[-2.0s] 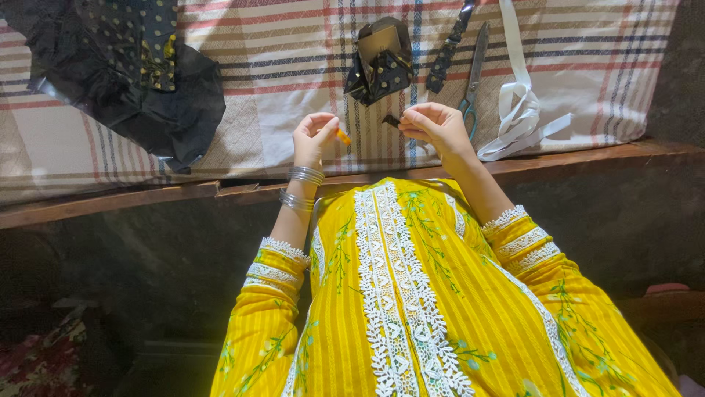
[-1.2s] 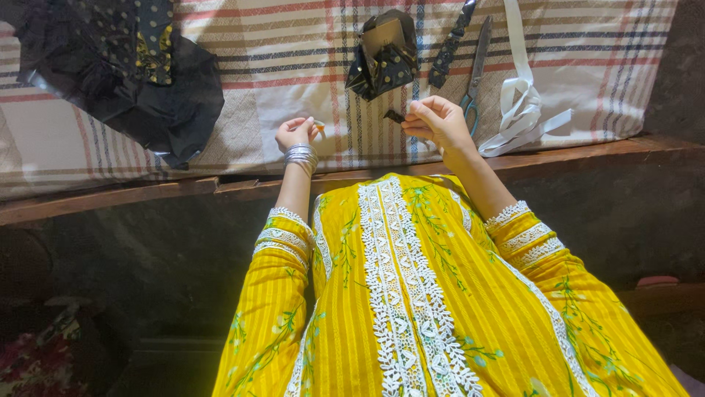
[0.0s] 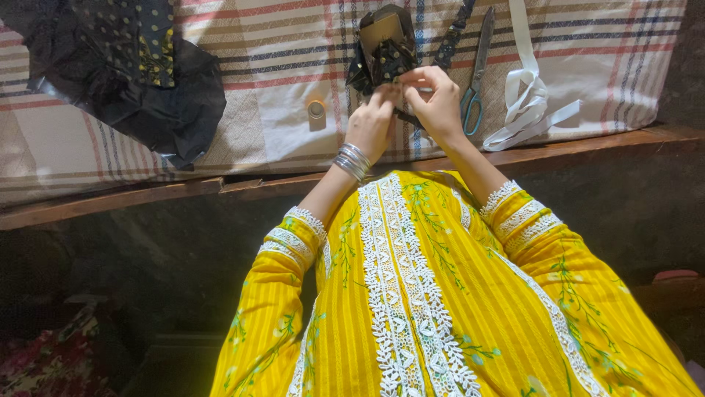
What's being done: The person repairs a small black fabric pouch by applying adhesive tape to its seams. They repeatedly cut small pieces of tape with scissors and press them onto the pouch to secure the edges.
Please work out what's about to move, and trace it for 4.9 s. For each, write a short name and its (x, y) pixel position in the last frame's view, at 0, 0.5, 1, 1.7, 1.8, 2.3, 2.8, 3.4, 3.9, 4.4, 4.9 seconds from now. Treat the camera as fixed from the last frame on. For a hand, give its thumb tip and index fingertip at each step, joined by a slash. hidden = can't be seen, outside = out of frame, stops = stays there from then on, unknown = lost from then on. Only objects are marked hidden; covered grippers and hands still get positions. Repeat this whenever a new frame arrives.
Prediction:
left hand: (387, 119)/(390, 96) (396, 107)/(401, 75) (396, 98)/(399, 63) (392, 94)/(398, 60) (392, 94)/(398, 60) (394, 93)/(398, 65) (395, 92)/(398, 60) (395, 100)/(400, 58) (395, 95)/(399, 56) (395, 100)/(393, 66) (393, 98)/(390, 69)
right hand: (409, 88)/(405, 79) (403, 64)/(398, 53) (400, 45)/(401, 41) (404, 44)/(399, 36) (408, 46)/(399, 34) (407, 41)/(398, 32) (410, 45)/(404, 40) (407, 52)/(401, 43) (413, 76)/(397, 53) (404, 73)/(387, 43) (395, 74)/(382, 32)

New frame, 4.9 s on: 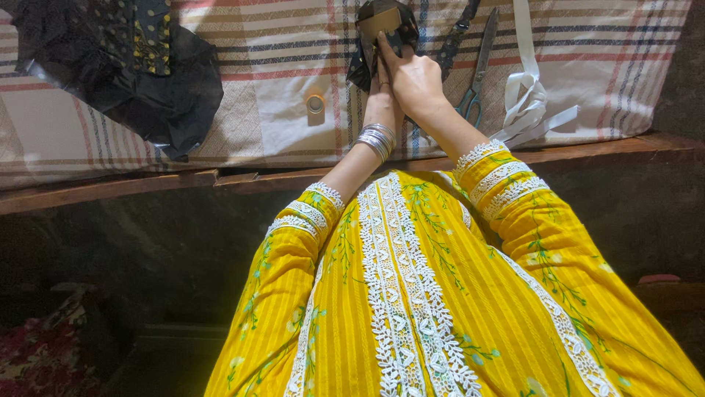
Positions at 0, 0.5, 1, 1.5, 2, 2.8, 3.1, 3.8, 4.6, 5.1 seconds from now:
small box wrapped in black polka-dot paper: (382, 36) (382, 38) (383, 41) (383, 40) (382, 39) (388, 51) (395, 60) (392, 53) stops
left hand: (392, 96)/(390, 67) (393, 108)/(394, 76) (393, 96)/(395, 67) (394, 85)/(400, 55) (397, 82)/(397, 52) (385, 29)/(353, 4) (382, 59)/(387, 59) (385, 67)/(389, 68) (384, 66)/(387, 62) (387, 69)/(386, 62)
right hand: (394, 72)/(382, 28) (397, 76)/(379, 25) (405, 82)/(386, 44) (402, 89)/(403, 34) (403, 79)/(401, 33) (403, 54)/(415, 2) (418, 62)/(405, 24) (414, 65)/(422, 38) (417, 55)/(417, 50) (411, 49)/(422, 50)

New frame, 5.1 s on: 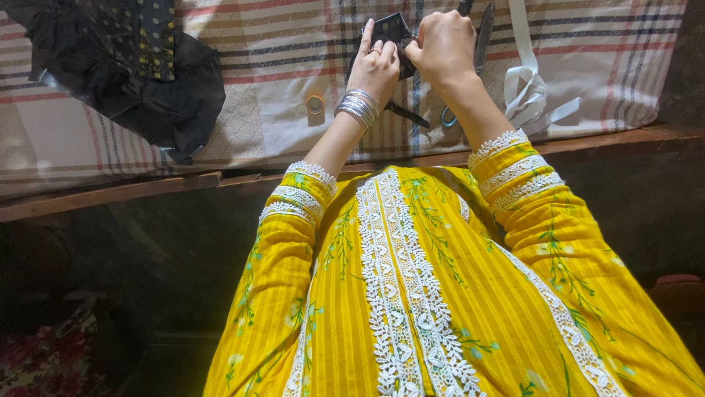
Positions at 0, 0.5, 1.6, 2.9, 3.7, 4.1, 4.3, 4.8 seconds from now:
left hand: (388, 64)/(386, 57) (390, 63)/(389, 51) (386, 73)/(386, 55) (369, 66)/(362, 32) (374, 64)/(370, 50) (352, 39)/(346, 31) (376, 61)/(359, 30) (368, 63)/(358, 36)
right hand: (411, 42)/(422, 43) (417, 46)/(428, 35) (403, 86)/(392, 35) (406, 79)/(386, 48) stops

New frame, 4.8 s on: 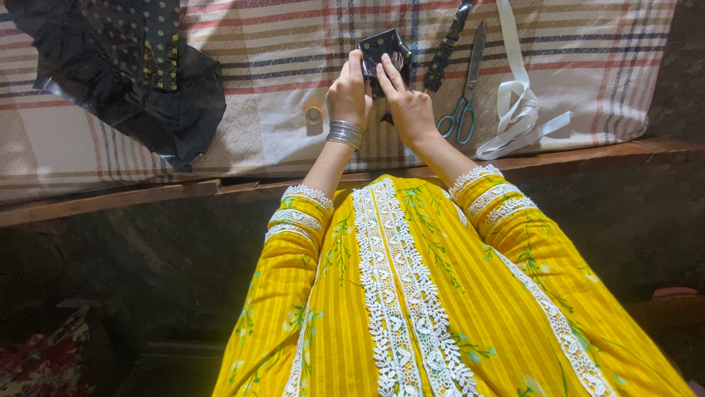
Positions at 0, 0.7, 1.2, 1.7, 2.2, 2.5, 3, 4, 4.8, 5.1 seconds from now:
small orange tape roll: (313, 115) (313, 115) (313, 115) (313, 115) (313, 115) (313, 115) (313, 115) hidden (322, 127) (323, 130)
left hand: (364, 78)/(355, 52) (368, 78)/(363, 54) (368, 79)/(361, 74) (369, 58)/(354, 70) (371, 69)/(360, 60) (374, 73)/(355, 62) (329, 100)/(308, 88) (318, 94)/(305, 109) (307, 117)/(305, 112) (317, 120)/(305, 107)
right hand: (403, 98)/(383, 65) (402, 97)/(382, 63) (403, 97)/(382, 64) (401, 98)/(381, 68) (397, 94)/(381, 72) (395, 94)/(381, 72) (397, 93)/(383, 70) (405, 97)/(403, 67) (399, 120)/(393, 108) (399, 123)/(390, 112)

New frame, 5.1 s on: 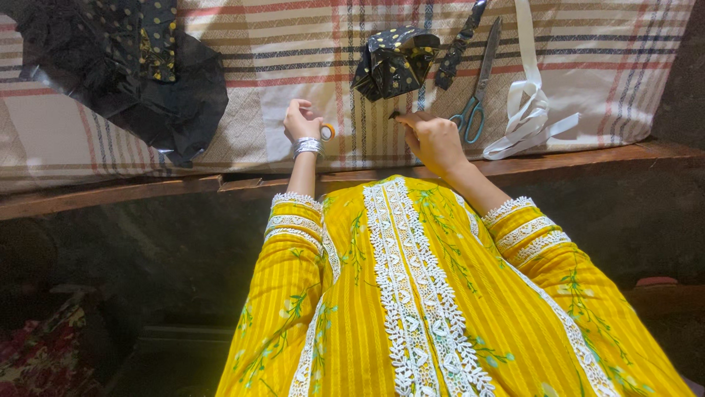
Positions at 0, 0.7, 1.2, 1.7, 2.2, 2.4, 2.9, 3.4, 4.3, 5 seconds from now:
small orange tape roll: (326, 131) (380, 136) (405, 136) (394, 145) (388, 150) (389, 152) (376, 139) (341, 122) (327, 113) (331, 106)
scissors with teal handles: (480, 85) (480, 85) (480, 85) (480, 85) (480, 85) (480, 85) (480, 85) (475, 87) (486, 137) (393, 151)
left hand: (321, 120)/(308, 107) (371, 125)/(353, 99) (281, 102)/(275, 100) (391, 145)/(388, 120) (383, 149)/(376, 144) (375, 149)/(369, 144) (358, 140)/(354, 137) (329, 127)/(326, 126) (330, 122)/(324, 122) (325, 114)/(323, 114)
right hand: (408, 130)/(399, 118) (382, 148)/(385, 141) (395, 152)/(393, 136) (388, 156)/(395, 143) (390, 157)/(393, 149) (389, 161)/(392, 153) (404, 150)/(399, 126) (451, 127)/(468, 115) (482, 167)/(490, 168) (403, 160)/(412, 178)

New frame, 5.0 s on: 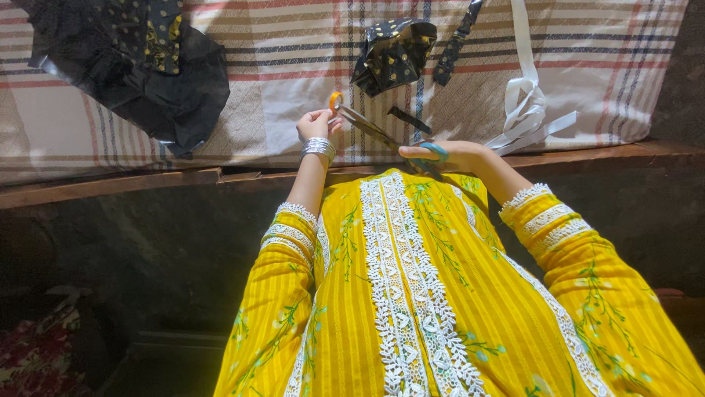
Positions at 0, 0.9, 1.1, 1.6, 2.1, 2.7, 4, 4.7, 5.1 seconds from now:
scissors with teal handles: (394, 143) (381, 137) (382, 137) (381, 140) (397, 123) (399, 110) (435, 115) stops
left hand: (328, 111)/(326, 111) (330, 110)/(330, 112) (331, 110)/(331, 113) (331, 116)/(331, 118) (350, 128)/(344, 132) (386, 132)/(372, 134) (387, 132)/(382, 119) (397, 95)/(397, 59) (397, 92)/(396, 69)
right hand: (404, 152)/(413, 170) (386, 143)/(402, 166) (385, 142)/(403, 167) (381, 157)/(400, 170) (426, 149)/(424, 131) (405, 135)/(406, 130) (419, 123)/(411, 127) (425, 107)/(416, 110) (429, 104)/(419, 106)

